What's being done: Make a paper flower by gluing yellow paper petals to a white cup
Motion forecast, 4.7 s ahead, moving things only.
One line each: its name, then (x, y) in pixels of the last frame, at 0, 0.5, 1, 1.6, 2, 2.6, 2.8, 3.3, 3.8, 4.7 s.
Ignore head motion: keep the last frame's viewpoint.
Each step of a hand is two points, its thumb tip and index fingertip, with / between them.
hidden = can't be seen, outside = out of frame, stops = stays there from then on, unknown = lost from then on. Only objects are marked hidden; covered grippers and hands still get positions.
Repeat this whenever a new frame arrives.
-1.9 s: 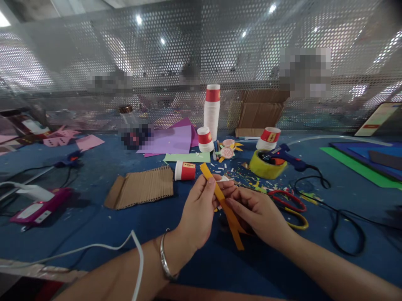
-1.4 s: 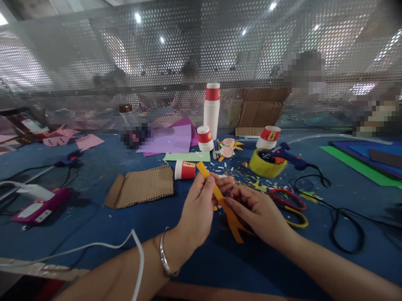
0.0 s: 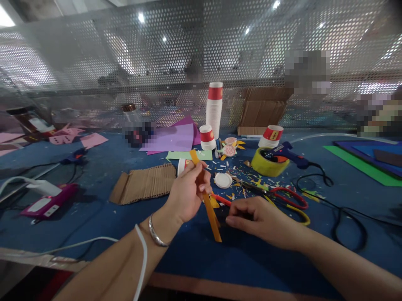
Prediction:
yellow-orange paper strips: (207, 199) (213, 232) (227, 212) (224, 192) (233, 176) (232, 173) (234, 173) (237, 176) (237, 178) (239, 180)
left hand: (203, 164)/(206, 167) (236, 188)/(238, 200) (239, 196)/(249, 205) (230, 183)/(236, 183) (227, 190)/(238, 195) (236, 192)/(240, 200) (237, 193)/(239, 203) (238, 195)/(238, 206) (239, 197)/(238, 208) (241, 198)/(239, 209)
right hand: (225, 218)/(237, 229) (229, 176)/(234, 186) (246, 167)/(247, 168) (232, 198)/(224, 200) (233, 185)/(233, 191) (235, 181)/(236, 187) (236, 177)/(240, 185) (245, 171)/(246, 164) (246, 169)/(249, 169) (247, 170)/(251, 172)

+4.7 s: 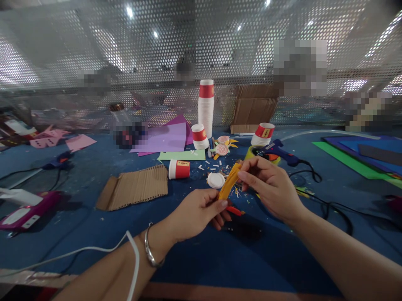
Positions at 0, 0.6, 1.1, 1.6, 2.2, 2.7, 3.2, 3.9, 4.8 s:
yellow-orange paper strips: (230, 181) (229, 180) (229, 182) (229, 180) (223, 187) (221, 188) (223, 191) (192, 168) (194, 167)
scissors with red and yellow handles: (281, 199) (281, 199) (281, 199) (281, 199) (281, 199) (281, 199) (281, 199) (281, 199) (266, 197)
left hand: (232, 201)/(230, 212) (222, 190)/(220, 188) (218, 188)/(221, 189) (221, 189)/(222, 194) (227, 193)/(229, 178) (224, 187)/(232, 186) (225, 188)/(225, 198) (195, 170)/(197, 173) (196, 169)/(199, 173)
right hand: (238, 172)/(242, 174) (241, 170)/(244, 172) (243, 167)/(246, 171) (242, 168)/(247, 170) (234, 177)/(237, 176) (227, 184)/(224, 176) (226, 188)/(221, 182) (230, 195)/(228, 200) (274, 198)/(264, 194)

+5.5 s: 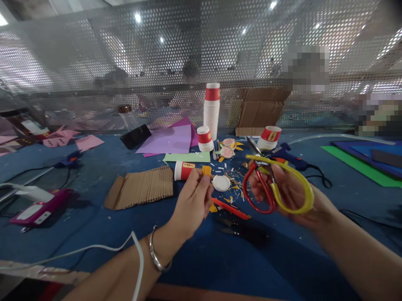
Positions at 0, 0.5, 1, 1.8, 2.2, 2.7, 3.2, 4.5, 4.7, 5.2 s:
yellow-orange paper strips: (206, 173) (231, 191) (237, 206) (225, 201) (226, 200) (229, 205) (234, 211) (226, 190) (218, 188) (221, 190)
scissors with red and yellow handles: (269, 176) (246, 191) (256, 179) (244, 196) (246, 199) (251, 203) (252, 205) (252, 200) (252, 202) (250, 203)
left hand: (211, 174)/(210, 184) (234, 194)/(232, 204) (247, 218)/(249, 219) (229, 185)/(227, 190) (228, 186)/(227, 189) (231, 191)/(233, 197) (235, 193)/(235, 202) (229, 195)/(230, 200) (223, 190)/(225, 196) (224, 194)/(228, 197)
right hand: (270, 166)/(258, 177) (232, 198)/(240, 180) (242, 190)/(251, 174) (232, 205)/(232, 185) (230, 201)/(232, 187) (230, 201)/(237, 198) (232, 204)/(246, 213) (231, 202)/(243, 203) (232, 206)/(238, 197) (232, 208)/(236, 198)

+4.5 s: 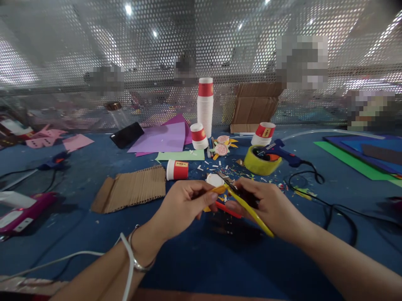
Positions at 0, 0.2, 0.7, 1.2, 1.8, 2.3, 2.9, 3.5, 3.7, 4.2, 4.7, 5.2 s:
yellow-orange paper strips: (218, 191) (210, 189) (212, 191) (212, 191) (214, 193) (214, 190) (214, 223) (208, 214) (209, 212) (213, 215) (210, 215) (208, 204)
scissors with red and yellow handles: (242, 202) (242, 205) (242, 206) (242, 206) (244, 209) (244, 197) (246, 201) (242, 207) (242, 207) (244, 211) (247, 211) (245, 208)
left hand: (220, 196)/(222, 200) (215, 191)/(217, 197) (216, 195)/(220, 198) (216, 194)/(220, 199) (218, 195)/(219, 204) (221, 192)/(217, 199) (234, 208)/(232, 213) (222, 193)/(225, 197) (222, 194)/(226, 198) (225, 196)/(229, 200) (226, 197)/(228, 201) (225, 194)/(223, 202)
right hand: (223, 203)/(235, 203) (224, 207)/(230, 197) (224, 209)/(229, 198) (224, 211)/(230, 200) (224, 208)/(242, 212) (224, 195)/(241, 202) (225, 202)/(237, 206) (224, 207)/(228, 198) (224, 207)/(228, 199) (224, 209)/(235, 208) (225, 210)/(242, 214) (225, 205)/(245, 213)

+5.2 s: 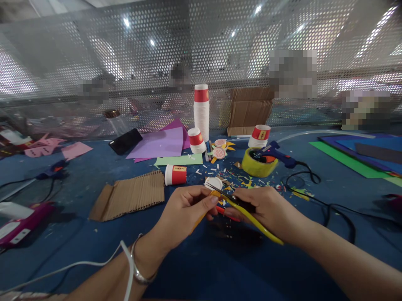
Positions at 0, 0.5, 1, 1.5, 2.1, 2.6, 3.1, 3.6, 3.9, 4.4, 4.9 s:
yellow-orange paper strips: (206, 208) (222, 207) (209, 187) (206, 200) (197, 193) (202, 185) (214, 192) (211, 190) (207, 205) (211, 207) (219, 217)
scissors with red and yellow handles: (243, 212) (244, 206) (247, 196) (240, 204) (240, 208) (244, 208) (245, 206) (249, 195) (242, 208) (242, 203) (247, 202)
left hand: (222, 198)/(221, 206) (226, 213)/(228, 222) (209, 187)/(203, 181) (212, 189)/(212, 189) (202, 188)/(205, 193) (203, 191)/(205, 198) (212, 198)/(215, 207) (213, 194)/(213, 199) (214, 191)/(214, 192) (218, 195)/(219, 198) (228, 204)/(225, 208)
right hand: (223, 209)/(244, 216) (224, 206)/(237, 212) (226, 197)/(236, 202) (220, 202)/(231, 204) (219, 210)/(228, 207) (229, 213)/(228, 218) (232, 200)/(233, 225) (227, 199)/(241, 210) (217, 207)/(229, 203) (221, 201)/(229, 201) (225, 198)/(233, 204)

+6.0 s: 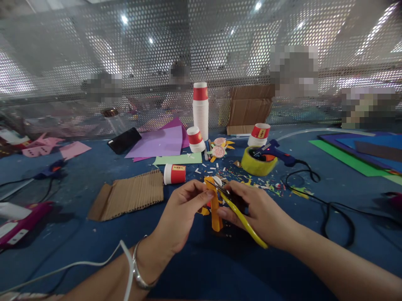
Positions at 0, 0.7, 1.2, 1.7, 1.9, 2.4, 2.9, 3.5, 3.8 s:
yellow-orange paper strips: (214, 205) (222, 211) (223, 213) (221, 214) (221, 214) (220, 226) (217, 243) (222, 241) (226, 218)
scissors with red and yellow handles: (237, 211) (238, 213) (240, 214) (242, 216) (243, 216) (246, 201) (251, 210) (251, 208) (251, 201)
left hand: (216, 192)/(211, 195) (221, 197)/(216, 202) (223, 198)/(216, 202) (223, 199)/(217, 204) (223, 200)/(217, 204) (228, 208)/(221, 209) (232, 230)/(232, 228) (233, 233)/(233, 231) (229, 213)/(228, 219)
right hand: (216, 209)/(225, 205) (216, 210)/(225, 206) (217, 210)/(234, 216) (218, 208)/(237, 217) (219, 210)/(240, 218) (220, 202)/(230, 207) (230, 221)/(219, 217) (229, 228)/(222, 217) (224, 212)/(227, 206)

